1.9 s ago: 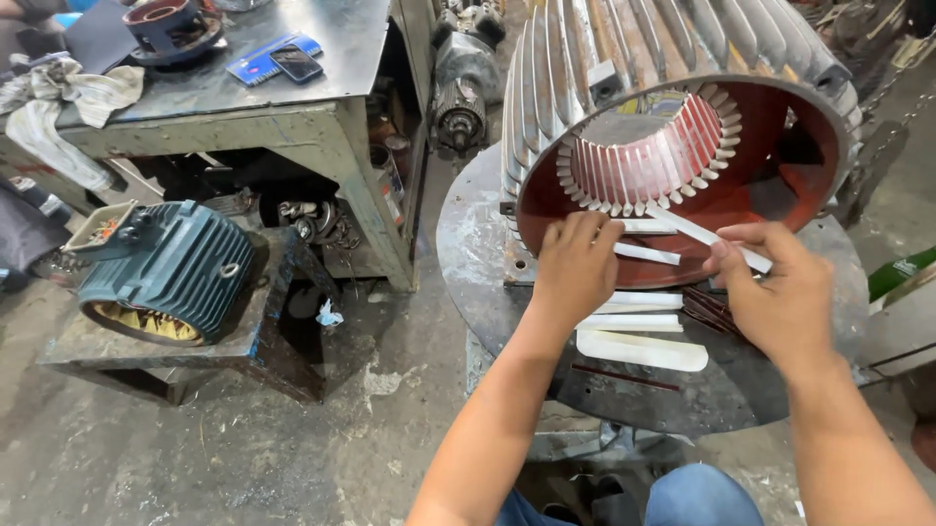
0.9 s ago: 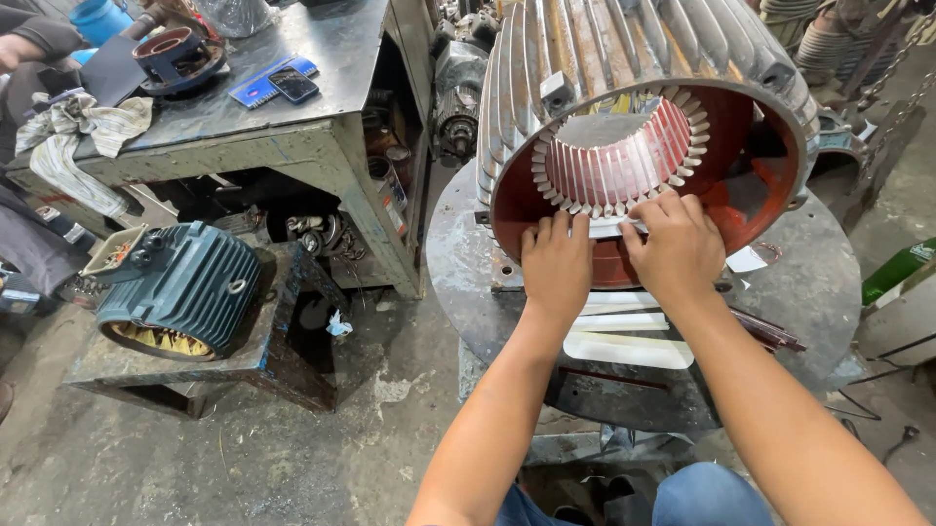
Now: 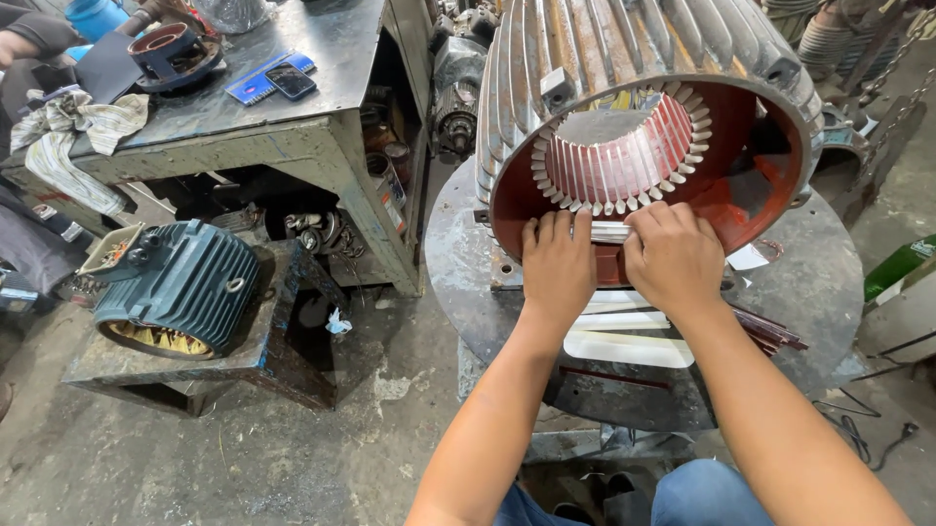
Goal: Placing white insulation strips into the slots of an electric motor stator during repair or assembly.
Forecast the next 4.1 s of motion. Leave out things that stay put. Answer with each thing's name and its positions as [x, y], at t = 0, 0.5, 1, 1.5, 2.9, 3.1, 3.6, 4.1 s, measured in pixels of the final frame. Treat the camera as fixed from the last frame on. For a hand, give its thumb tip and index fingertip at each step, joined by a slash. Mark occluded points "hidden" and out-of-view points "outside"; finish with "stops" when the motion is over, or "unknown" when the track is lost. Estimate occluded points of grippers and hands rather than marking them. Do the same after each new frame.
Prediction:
left hand: [588, 245]/[583, 217] [588, 247]/[580, 213] [587, 244]/[583, 216] [587, 246]/[583, 236] stops
right hand: [636, 232]/[634, 227] [646, 217]/[644, 214] [643, 222]/[638, 220] [630, 251]/[631, 231] [633, 243]/[631, 223] [634, 236]/[631, 229] [632, 241]/[629, 227] [647, 233]/[634, 229]

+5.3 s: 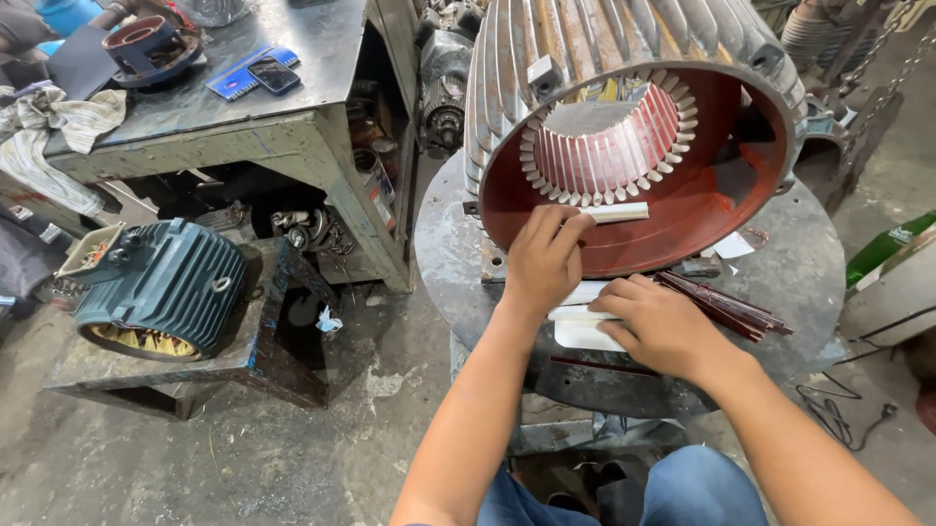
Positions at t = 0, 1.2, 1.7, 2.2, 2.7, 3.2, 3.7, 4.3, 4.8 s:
white insulation strip: [597, 313] [607, 248] [617, 253] [618, 247] [620, 236] [608, 208] [603, 218] [591, 215] [591, 215]
left hand: [567, 232]/[591, 221] [604, 246]/[600, 240] [617, 254]/[614, 244] [611, 249]/[608, 242] [604, 241]/[598, 230] [574, 227]/[579, 210] [574, 238]/[575, 224] [565, 236]/[592, 228] [599, 266]/[596, 262]
right hand: [605, 324]/[599, 315] [614, 247]/[612, 248] [625, 253]/[624, 250] [624, 250]/[624, 242] [634, 237]/[633, 219] [639, 198]/[639, 197] [636, 229]/[633, 220] [605, 306]/[608, 301] [620, 288]/[623, 284]

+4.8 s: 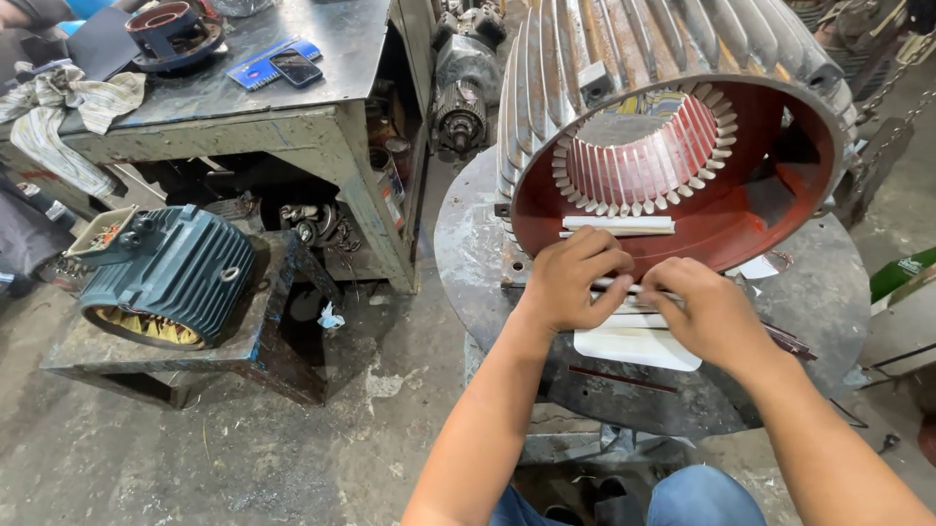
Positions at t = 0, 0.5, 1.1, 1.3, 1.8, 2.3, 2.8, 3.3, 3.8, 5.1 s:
white insulation strip: [632, 288] [643, 266] [650, 265] [649, 254] [646, 251] [632, 216] [630, 224] stops
left hand: [630, 276]/[626, 271] [632, 260]/[632, 256] [609, 254]/[627, 257] [598, 242]/[622, 247] [613, 239]/[618, 241] [596, 235]/[606, 215] [597, 243]/[599, 234] [600, 247]/[601, 230] [596, 243]/[598, 232] [592, 227]/[596, 234]
right hand: [644, 299]/[648, 295] [659, 273]/[659, 268] [658, 275]/[657, 264] [672, 261]/[662, 254] [679, 253]/[673, 244] [669, 217]/[659, 224] [659, 222]/[662, 215] [656, 240]/[654, 233] stops

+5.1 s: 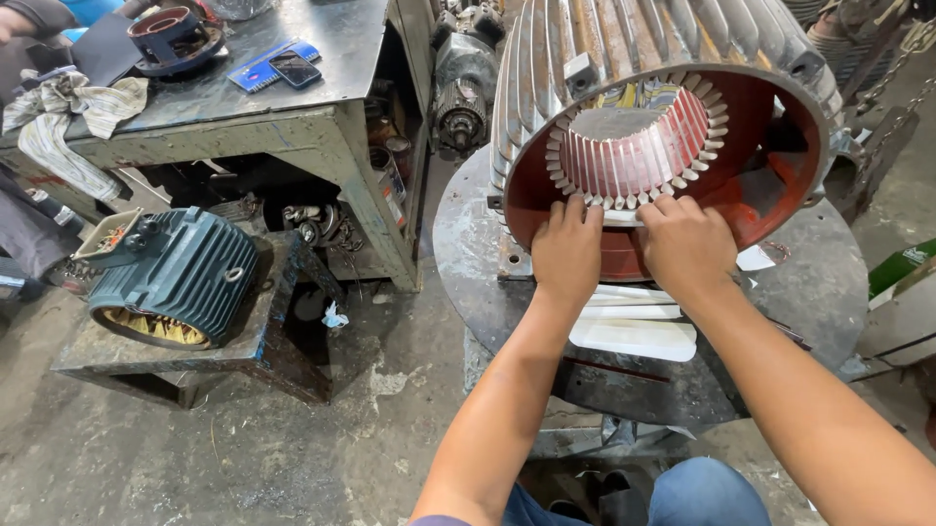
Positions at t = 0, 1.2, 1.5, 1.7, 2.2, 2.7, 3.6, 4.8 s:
white insulation strip: [626, 311] [626, 311] [608, 306] [618, 298] [624, 252] [632, 253] [636, 246] [640, 238]
left hand: [586, 220]/[590, 227] [594, 229]/[609, 226] [595, 240]/[612, 234] [602, 245]/[614, 239] [610, 253]/[620, 242] [625, 245]/[623, 250] [616, 236]/[622, 241] [600, 231]/[607, 238]
right hand: [647, 232]/[647, 222] [625, 325]/[619, 309] [627, 311]/[623, 309] [633, 301]/[629, 294] [651, 262]/[638, 243] [640, 259]/[645, 257] [656, 260]/[657, 251] [683, 239]/[677, 236]

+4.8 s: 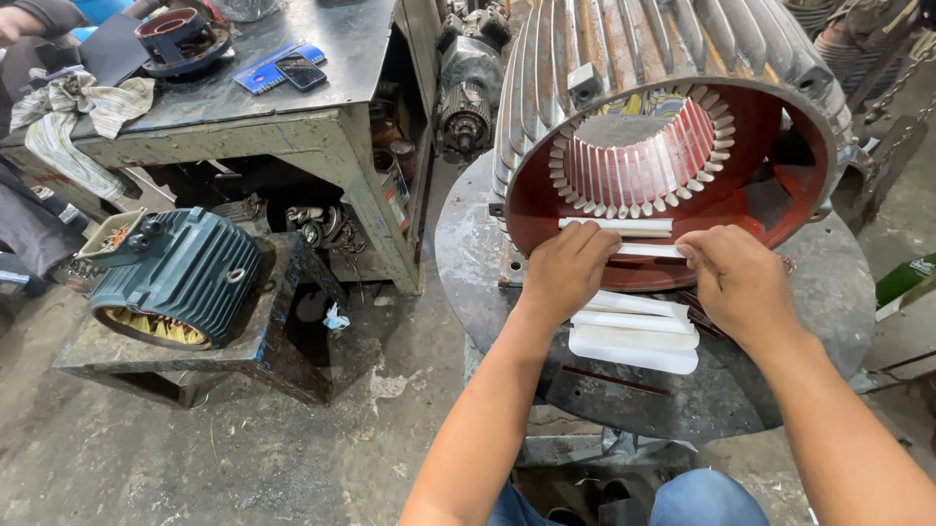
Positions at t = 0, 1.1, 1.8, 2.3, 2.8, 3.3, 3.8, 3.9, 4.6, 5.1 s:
left hand: [603, 241]/[610, 248] [630, 261]/[630, 257] [614, 248]/[618, 248] [611, 245]/[620, 243] [624, 251]/[622, 249] [621, 248]/[620, 241] [631, 258]/[626, 246] [632, 259]/[626, 239] [631, 256]/[625, 257] [630, 257]/[625, 256]
right hand: [687, 250]/[681, 247] [647, 271]/[646, 259] [631, 252]/[630, 242] [630, 256]/[632, 229] [632, 257]/[636, 228] [646, 247]/[649, 243] [646, 250]/[646, 248] [649, 248]/[650, 247] [640, 254]/[641, 253] [639, 258]/[640, 254]

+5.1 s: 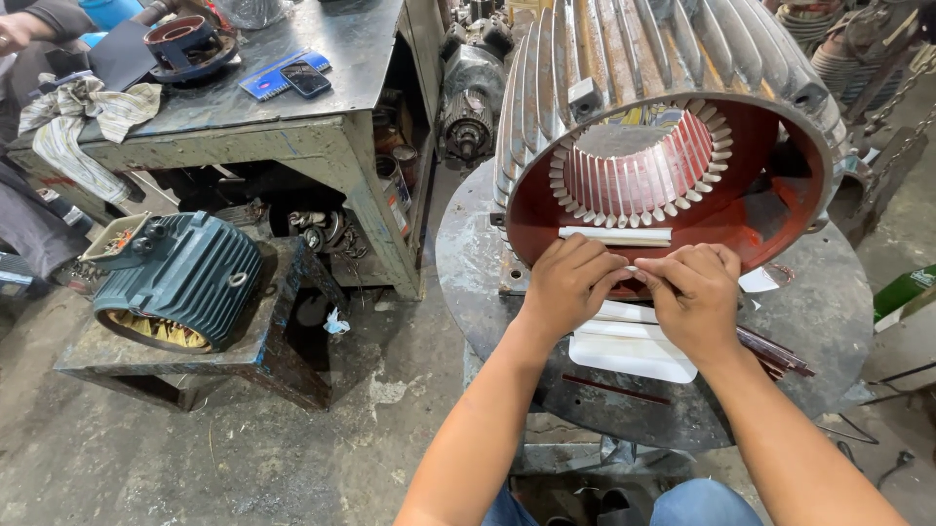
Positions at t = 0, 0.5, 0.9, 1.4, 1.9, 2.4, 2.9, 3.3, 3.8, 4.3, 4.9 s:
right hand: [638, 269]/[639, 265] [637, 268]/[639, 260] [636, 270]/[636, 256] [637, 267]/[640, 261] [638, 266]/[638, 262] [637, 266]/[640, 266] [638, 267]/[641, 267] [641, 264]/[646, 246] [642, 267]/[639, 261] stops

